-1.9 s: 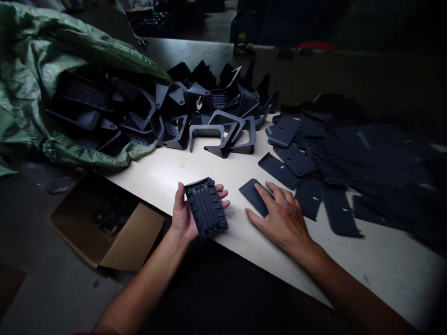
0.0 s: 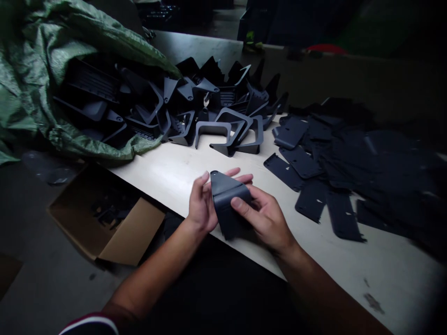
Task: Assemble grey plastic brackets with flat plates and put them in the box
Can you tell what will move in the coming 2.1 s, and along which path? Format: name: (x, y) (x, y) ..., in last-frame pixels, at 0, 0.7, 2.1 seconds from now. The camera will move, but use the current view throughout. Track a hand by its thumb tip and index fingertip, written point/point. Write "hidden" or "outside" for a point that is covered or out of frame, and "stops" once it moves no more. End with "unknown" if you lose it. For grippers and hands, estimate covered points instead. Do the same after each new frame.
left hand: (210, 172)/(237, 172) (218, 159)/(221, 168) (204, 172)/(198, 184)
right hand: (231, 199)/(227, 195) (230, 214)/(233, 205) (266, 166)/(260, 174)

